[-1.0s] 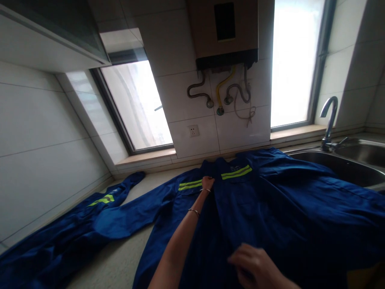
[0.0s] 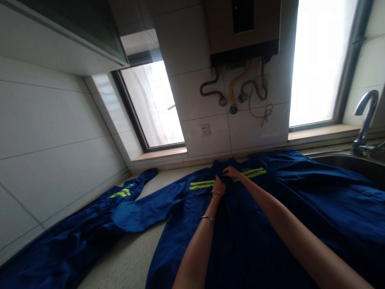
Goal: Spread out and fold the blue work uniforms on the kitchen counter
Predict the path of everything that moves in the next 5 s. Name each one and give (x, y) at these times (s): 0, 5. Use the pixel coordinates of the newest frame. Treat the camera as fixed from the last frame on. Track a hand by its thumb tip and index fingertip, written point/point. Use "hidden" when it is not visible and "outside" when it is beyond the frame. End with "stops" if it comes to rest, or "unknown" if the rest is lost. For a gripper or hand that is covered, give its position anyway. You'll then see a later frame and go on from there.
right hand: (222, 175)/(223, 174) (272, 208)/(266, 198)

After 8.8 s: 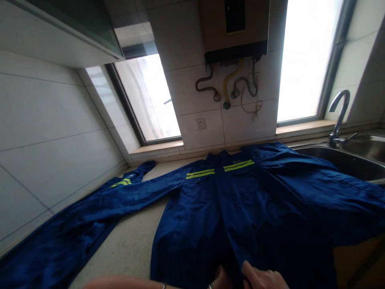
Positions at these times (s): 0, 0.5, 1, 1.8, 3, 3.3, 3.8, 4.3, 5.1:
blue work jacket with yellow reflective stripes: (224, 205) (223, 207) (224, 209) (223, 207) (223, 204) (223, 203) (222, 198) (221, 192) (221, 193)
left hand: (235, 279)/(232, 281) (229, 283)/(226, 281) outside (226, 216)/(226, 198) (222, 190)/(221, 182) (210, 176)/(208, 169) (210, 173)/(208, 169) (210, 169)/(208, 165) (186, 202)/(184, 205)

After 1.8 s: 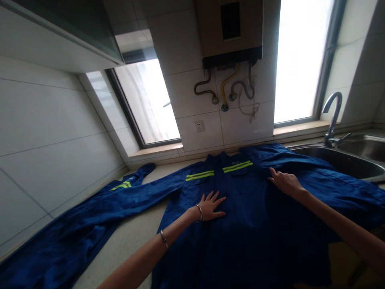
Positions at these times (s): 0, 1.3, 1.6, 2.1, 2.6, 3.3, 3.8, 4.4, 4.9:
blue work jacket with yellow reflective stripes: (223, 206) (222, 204) (222, 203) (221, 198) (221, 193) (221, 193) (223, 198) stops
left hand: (225, 215)/(225, 198) (221, 190)/(220, 182) (209, 177)/(208, 170) (210, 174)/(207, 170) (210, 170)/(207, 166) (187, 202)/(184, 205) (172, 249)/(164, 257) (166, 242)/(164, 239) (155, 271)/(164, 255)
right hand: (272, 177)/(273, 172) (285, 198)/(281, 193) (230, 174)/(231, 166) (229, 170)/(230, 165) (228, 166)/(229, 162) (235, 236)/(227, 231) (233, 274)/(230, 266) (227, 273)/(224, 255) (245, 279)/(241, 285)

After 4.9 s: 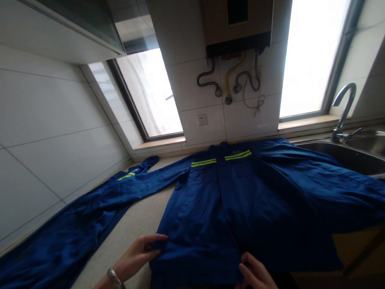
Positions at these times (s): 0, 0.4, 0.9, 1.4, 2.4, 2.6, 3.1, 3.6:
left hand: (159, 253)/(167, 240) (205, 268)/(205, 246) (218, 272)/(227, 253) (213, 247)/(214, 247) (220, 252)/(222, 250) (223, 246)/(224, 250) (219, 248)/(224, 252) (233, 250)/(238, 241)

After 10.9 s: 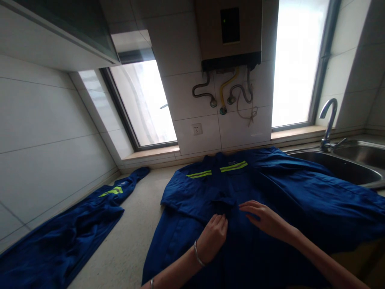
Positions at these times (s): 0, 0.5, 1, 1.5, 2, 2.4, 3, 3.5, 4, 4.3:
left hand: (223, 229)/(230, 221) (223, 228)/(232, 221) (223, 228)/(233, 227) (223, 228)/(231, 227) (223, 228)/(231, 228) (221, 227)/(227, 213) (221, 227)/(228, 219) stops
right hand: (249, 215)/(238, 210) (229, 211)/(223, 210) (230, 216)/(223, 216) (229, 220)/(228, 223) (229, 219)/(229, 223) (231, 219)/(229, 222) (231, 219)/(225, 220) (230, 219)/(227, 222) (230, 216)/(227, 218) (229, 216)/(229, 218)

